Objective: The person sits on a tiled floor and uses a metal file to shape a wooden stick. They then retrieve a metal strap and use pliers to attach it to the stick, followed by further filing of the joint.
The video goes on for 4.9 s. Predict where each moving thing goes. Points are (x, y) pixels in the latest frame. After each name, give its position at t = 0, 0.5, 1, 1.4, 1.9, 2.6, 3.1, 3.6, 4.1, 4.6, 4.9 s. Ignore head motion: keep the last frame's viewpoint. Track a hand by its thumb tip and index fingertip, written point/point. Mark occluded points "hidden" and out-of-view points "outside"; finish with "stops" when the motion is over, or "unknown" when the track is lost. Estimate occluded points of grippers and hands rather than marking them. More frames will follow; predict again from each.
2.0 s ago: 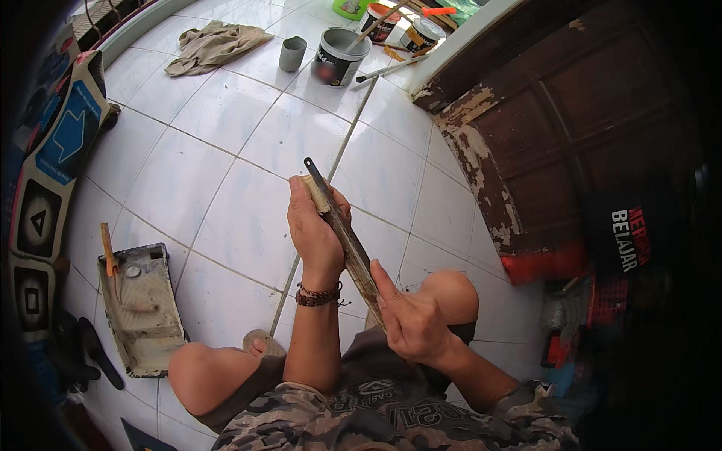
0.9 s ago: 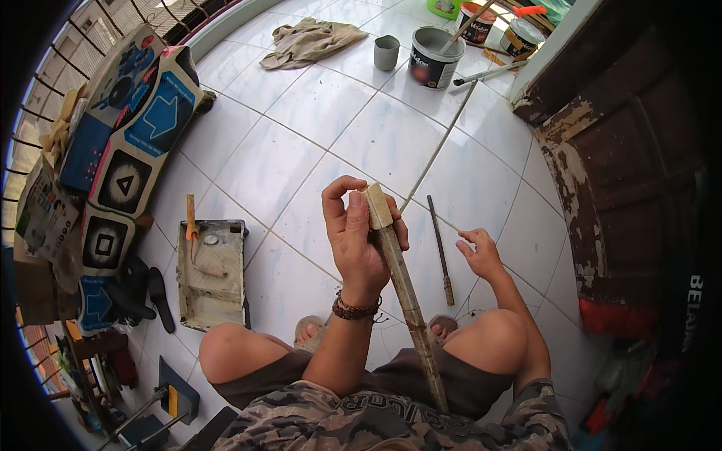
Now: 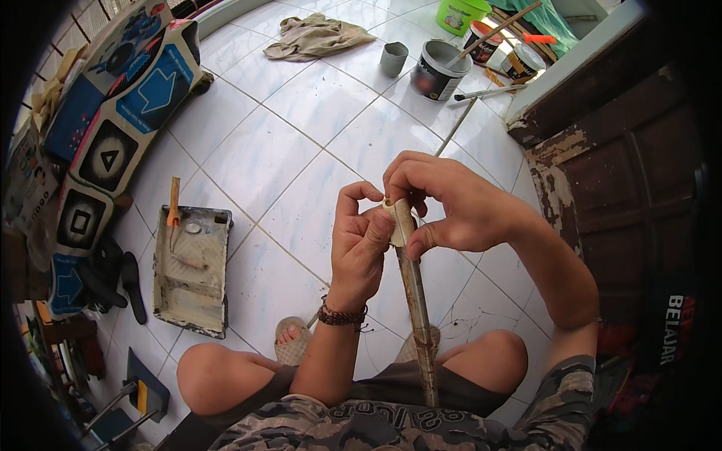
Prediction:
long stick with cream plastic tip: (420, 321) (422, 328) (452, 332) (430, 331) (589, 298) (465, 278) (464, 256) stops
thin metal saw blade with wrapped handle: (439, 270) (439, 270) (439, 270) (439, 270) (439, 270) (425, 254) (413, 245) hidden hidden hidden hidden
left hand: (380, 209)/(379, 192) (366, 199)/(399, 199) (413, 177)/(416, 215) (416, 174)/(399, 193) (545, 123)/(532, 143) (417, 309)/(403, 305) (422, 302)/(411, 304) (156, 196)/(213, 262) unknown
right hand: (408, 254)/(403, 205) (415, 239)/(410, 202) (411, 346)/(410, 357) (385, 327)/(394, 338) (542, 306)/(546, 307) (451, 287)/(460, 277) (483, 324)/(486, 314) (479, 380)/(472, 348) (138, 388)/(171, 352) (242, 281)/(267, 263) (315, 382)/(332, 345)

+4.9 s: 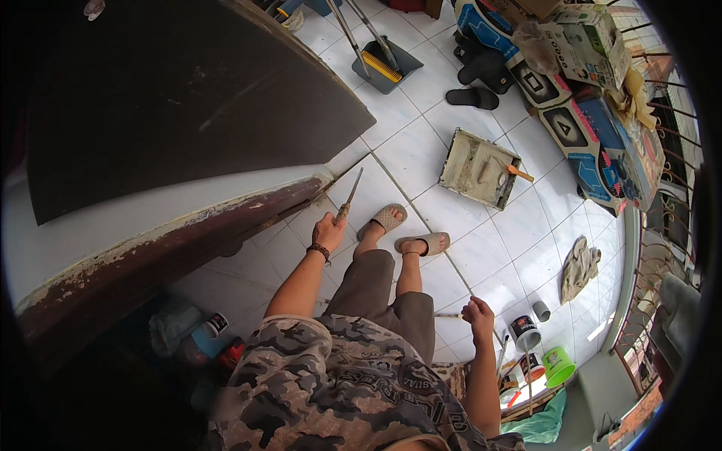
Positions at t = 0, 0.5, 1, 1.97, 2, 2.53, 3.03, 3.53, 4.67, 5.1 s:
thin metal saw blade with wrapped handle: (351, 196) (362, 150) (434, 186) hidden hidden hidden hidden hidden hidden hidden
left hand: (343, 220)/(334, 225) (343, 179)/(338, 170) (427, 242)/(428, 237) (576, 422)/(581, 409) (582, 411)/(586, 399) (632, 398)/(625, 394) (637, 371)/(639, 366) (611, 420)/(612, 423) unknown
right hand: (469, 304)/(468, 300) (420, 299)/(420, 299) (445, 249)/(439, 233) (572, 390)/(572, 372) (581, 389)/(582, 371) (615, 385)/(612, 376) (620, 422)/(620, 417) (606, 435)/(605, 434) (609, 427)/(611, 431) (613, 440)/(613, 442)

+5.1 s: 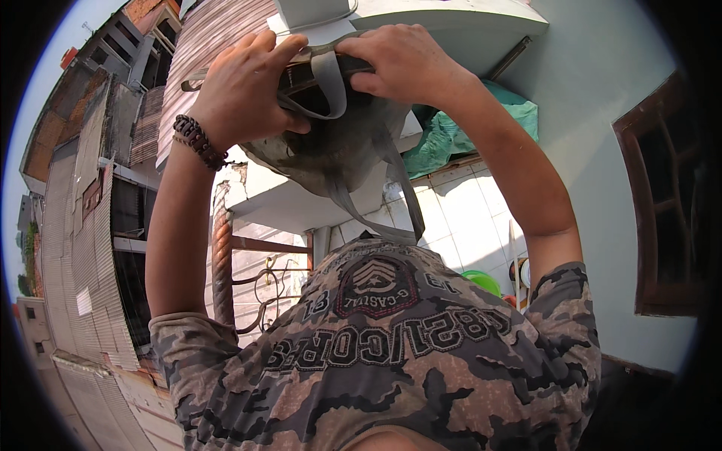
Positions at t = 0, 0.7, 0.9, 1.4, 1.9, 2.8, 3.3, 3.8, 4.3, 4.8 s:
grey tote bag with orange print: (327, 118) (316, 81) (326, 83) (326, 75) (289, 24) outside outside (224, 21) (229, 106) (266, 105)
flat orange-brown box: (322, 73) (379, 47) (385, 37) (400, 37) (426, 46) (415, 18) (422, 24) (417, 20) (446, 31) (428, 57)
left hand: (291, 100)/(300, 36) (298, 54)/(300, 34) (285, 39)/(284, 22) (300, 47)/(298, 22) (325, 59)/(341, 30) (317, 34)/(321, 21) (317, 48)/(326, 27) (325, 36)/(321, 29) (365, 44)/(351, 50) (332, 84)/(340, 64)
right hand: (361, 78)/(344, 49) (301, 129)/(309, 111) (293, 108)/(295, 99) (302, 125)/(312, 114) (285, 76)/(288, 65) (298, 71)/(297, 51) (318, 66)/(318, 43) (325, 66)/(325, 44) (358, 93)/(355, 67) (347, 143)/(342, 116)

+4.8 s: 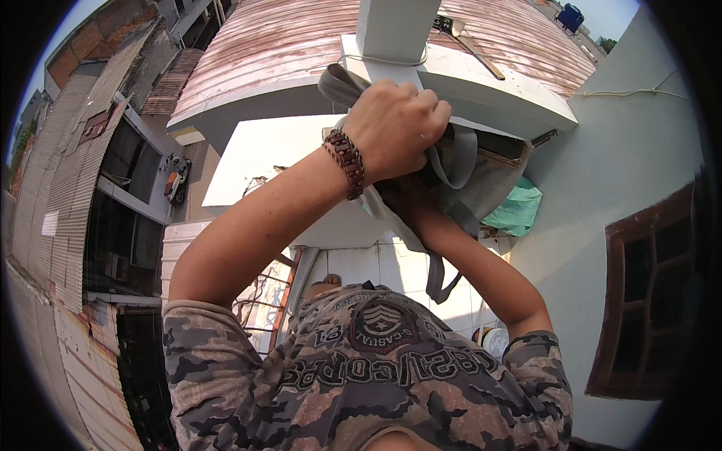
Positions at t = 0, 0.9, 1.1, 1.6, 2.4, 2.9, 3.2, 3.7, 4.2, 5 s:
grey tote bag with orange print: (446, 169) (446, 189) (442, 184) (417, 180) (406, 204) (433, 210) (403, 152) (331, 195) (443, 103) (366, 166)
metal pincer pliers: hidden hidden hidden (467, 311) (449, 397) (389, 445) (388, 446) (408, 382) (415, 359) (410, 388)
flat orange-brown box: (491, 147) (485, 160) (482, 159) hidden hidden hidden hidden hidden hidden hidden
left hand: (407, 135)/(423, 122) (406, 134)/(420, 123) (402, 135)/(419, 126) (394, 217)/(400, 215) (368, 279)/(403, 247) (375, 163)/(390, 150) (372, 64)/(371, 54) (232, 160)/(243, 144) outside (273, 136)/(288, 131)
right hand: (385, 183)/(387, 158) (364, 169)/(368, 154) (381, 168)/(384, 146) (491, 364)/(484, 366) (446, 417)/(437, 422) (390, 450)/outside (388, 450)/outside (411, 392)/(404, 397) (417, 373)/(408, 378) (415, 396)/(406, 404)

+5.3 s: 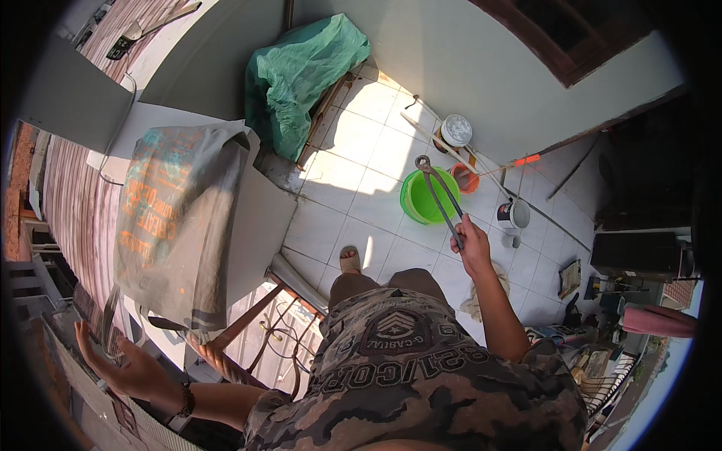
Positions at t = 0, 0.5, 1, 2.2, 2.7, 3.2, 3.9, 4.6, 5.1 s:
long stick with cream plastic tip: (573, 169) (573, 169) (573, 169) (573, 169) (573, 169) (555, 188) (584, 217) stops
metal pincer pliers: (441, 200) (538, 252) (579, 287) (586, 279) (574, 264) (545, 259) (569, 247) stops
left hand: (113, 340)/(85, 320) (541, 279)/(532, 280) (574, 287)/(565, 295) (571, 297)/(561, 297) (565, 246)/(559, 246) (546, 195)/(543, 186) (576, 224)/(575, 224) (580, 226)/(579, 225) (577, 231)/(576, 231)
right hand: (467, 215)/(459, 232) (526, 295)/(512, 299) (570, 310)/(565, 319) (586, 286)/(581, 282) (577, 271)/(570, 266) (548, 269)/(544, 262) (569, 258)/(564, 247) (570, 257)/(568, 249) (569, 257)/(565, 253)

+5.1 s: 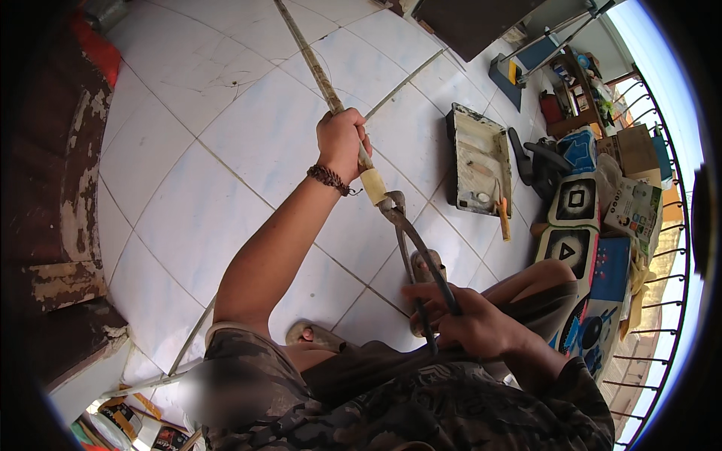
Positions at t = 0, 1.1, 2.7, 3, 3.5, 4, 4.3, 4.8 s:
long stick with cream plastic tip: (320, 79) (347, 80) (327, 77) (341, 69) (338, 61) (343, 57) (335, 57) (320, 69)
metal pincer pliers: (415, 253) (431, 231) (431, 229) (440, 218) (459, 212) (483, 206) (468, 203) (441, 213)
left hand: (359, 117)/(355, 122) (384, 109)/(383, 115) (365, 109)/(352, 116) (381, 99)/(368, 105) (385, 95)/(373, 105) (397, 95)/(385, 101) (381, 94)/(369, 104) (368, 107)/(355, 115)
right hand: (440, 330)/(410, 294) (441, 281)/(445, 272) (450, 286)/(453, 233) (456, 273)/(461, 224) (488, 258)/(473, 225) (527, 244)/(516, 222) (520, 248)/(514, 223) (478, 254)/(471, 243)

